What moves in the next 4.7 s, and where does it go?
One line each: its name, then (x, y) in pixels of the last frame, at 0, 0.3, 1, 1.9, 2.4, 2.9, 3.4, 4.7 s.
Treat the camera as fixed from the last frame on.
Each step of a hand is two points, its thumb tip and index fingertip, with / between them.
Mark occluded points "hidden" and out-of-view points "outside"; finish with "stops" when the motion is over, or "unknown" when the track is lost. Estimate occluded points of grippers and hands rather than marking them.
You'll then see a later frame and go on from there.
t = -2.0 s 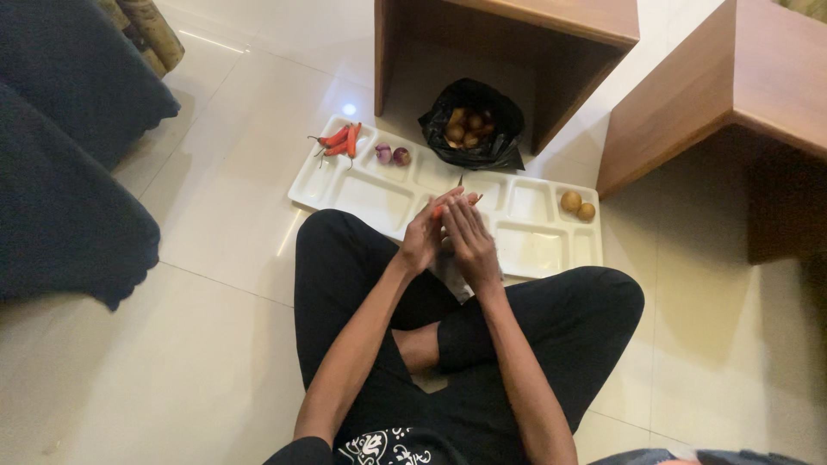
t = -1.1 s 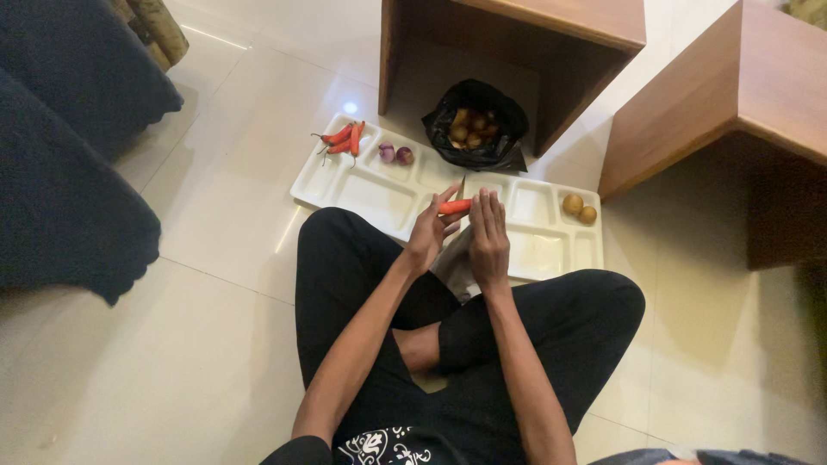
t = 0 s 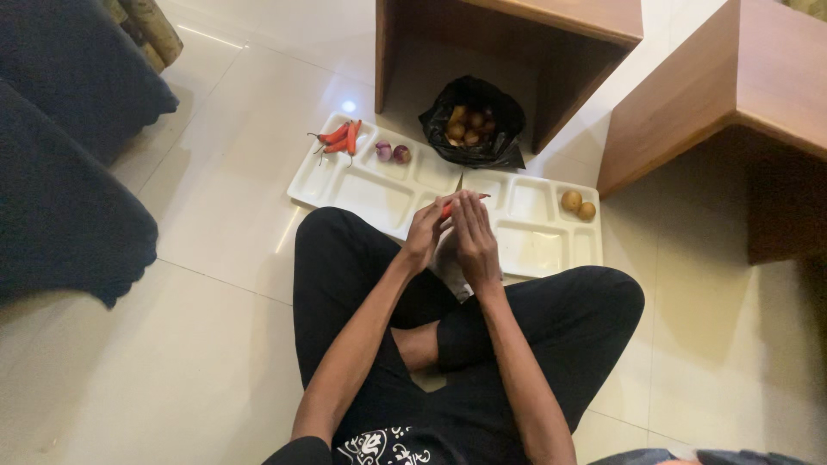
left hand: (438, 198)/(462, 192) (426, 194)/(462, 191) (417, 192)/(465, 189) (423, 193)/(469, 194) (419, 190)/(469, 195) (420, 193)/(462, 195) (421, 191)/(460, 190) (414, 190)/(463, 188)
right hand: (465, 224)/(459, 198) (449, 233)/(442, 206) (455, 233)/(447, 206) (470, 226)/(464, 196) (483, 227)/(472, 195) (477, 222)/(471, 193) (479, 225)/(469, 194) (465, 227)/(456, 200)

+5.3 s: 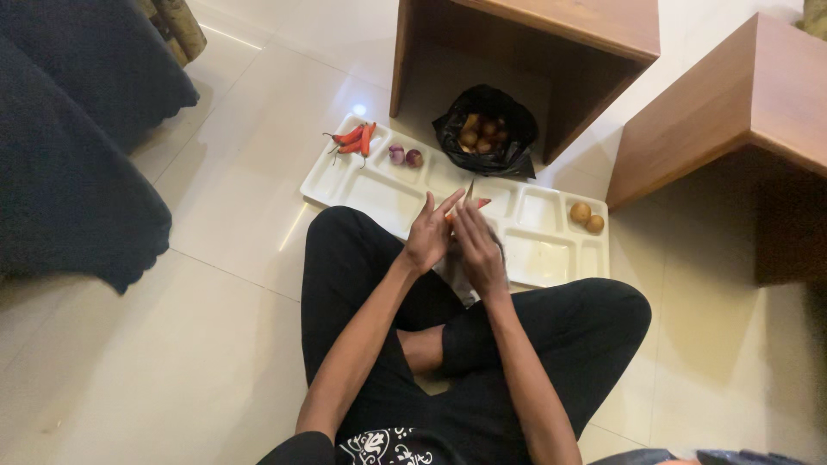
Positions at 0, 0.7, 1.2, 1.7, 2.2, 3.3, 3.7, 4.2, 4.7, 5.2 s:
left hand: (425, 193)/(466, 189) (453, 207)/(472, 202) (455, 209)/(475, 201) (441, 201)/(474, 200) (447, 203)/(474, 196) (443, 201)/(474, 203) (452, 207)/(473, 201) (450, 207)/(472, 201) (450, 207)/(474, 202) (439, 203)/(478, 200)
right hand: (465, 237)/(456, 214) (476, 236)/(465, 207) (490, 226)/(487, 198) (484, 229)/(481, 200) (470, 231)/(467, 205) (465, 235)/(457, 208) (462, 233)/(460, 208) (466, 232)/(461, 208) (473, 233)/(467, 207) (473, 236)/(473, 205)

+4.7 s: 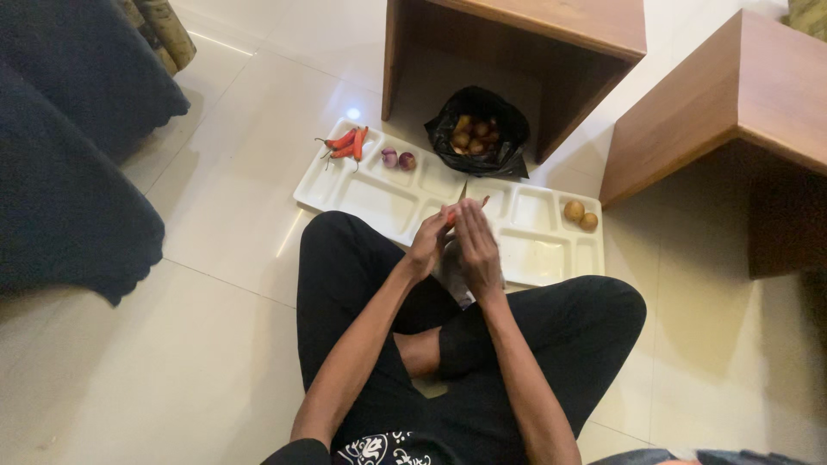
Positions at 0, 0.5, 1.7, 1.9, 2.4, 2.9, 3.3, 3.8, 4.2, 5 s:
right hand: (468, 233)/(460, 206) (467, 235)/(466, 204) (459, 235)/(452, 210) (478, 229)/(474, 200) (473, 228)/(469, 201) (463, 232)/(456, 207) (458, 237)/(452, 210) (459, 234)/(457, 208) (484, 231)/(480, 200) (456, 242)/(446, 214)

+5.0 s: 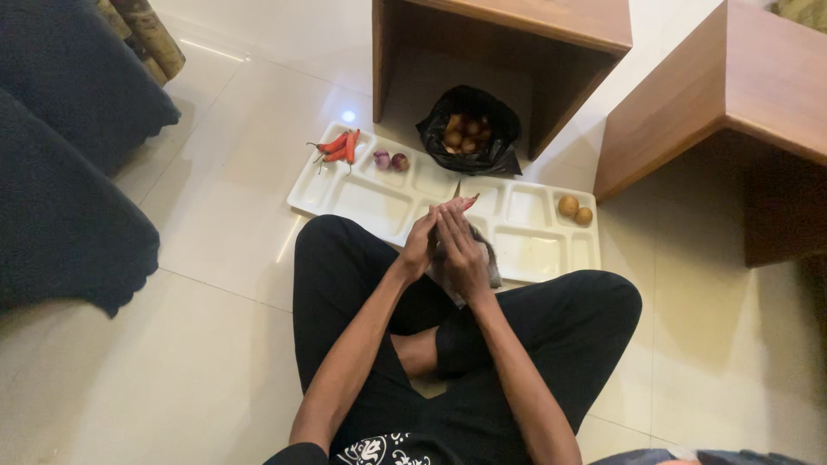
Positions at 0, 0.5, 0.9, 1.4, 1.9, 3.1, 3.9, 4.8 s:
red chili pepper: (463, 207) (463, 206) (458, 214) (456, 216) (453, 207) (454, 221) (444, 217) (454, 210)
right hand: (452, 241)/(440, 214) (450, 236)/(444, 212) (476, 229)/(472, 198) (473, 226)/(469, 199) (471, 229)/(469, 201) (478, 223)/(480, 197) (462, 229)/(452, 202) (462, 233)/(453, 207)

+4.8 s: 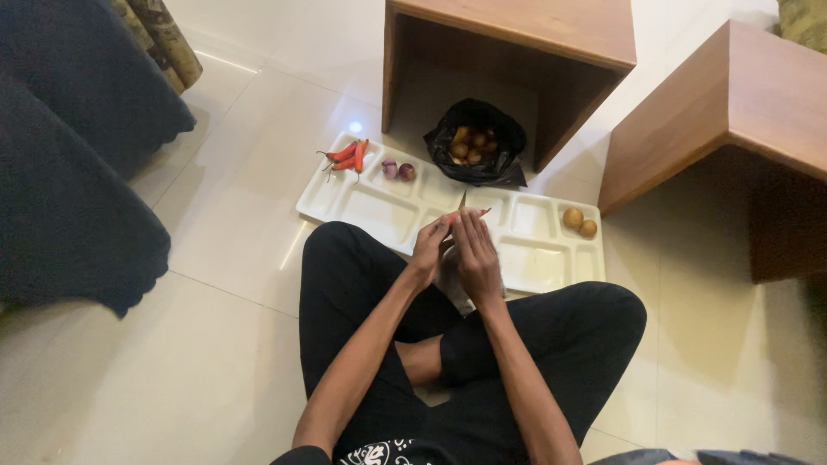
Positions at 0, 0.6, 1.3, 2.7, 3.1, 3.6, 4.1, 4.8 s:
right hand: (467, 241)/(459, 215) (463, 247)/(452, 218) (477, 235)/(473, 208) (473, 240)/(466, 214) (480, 234)/(478, 207) (477, 234)/(475, 210) (474, 234)/(471, 211) (481, 235)/(479, 208)

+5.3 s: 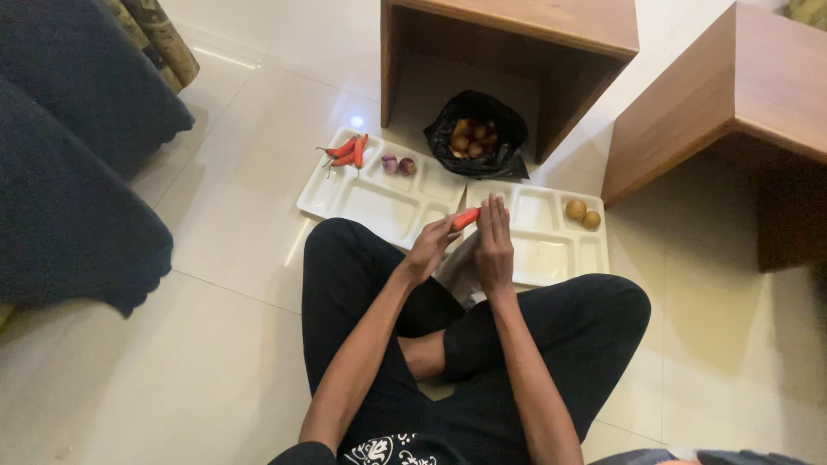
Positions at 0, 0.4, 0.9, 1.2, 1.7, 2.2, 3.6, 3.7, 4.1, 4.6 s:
left hand: (446, 213)/(470, 211) (446, 214)/(468, 208) (447, 214)/(466, 208) (440, 209)/(467, 207) (442, 209)/(469, 207) (444, 211)/(469, 206) (452, 215)/(467, 205) (451, 215)/(467, 205) (451, 215)/(470, 207) (431, 204)/(456, 198)
right hand: (490, 232)/(487, 201) (486, 231)/(480, 201) (480, 231)/(473, 202) (464, 240)/(453, 212) (465, 239)/(459, 213) (466, 239)/(458, 212) (490, 227)/(483, 197) (475, 232)/(469, 203) (489, 226)/(488, 196) (486, 225)/(486, 199)

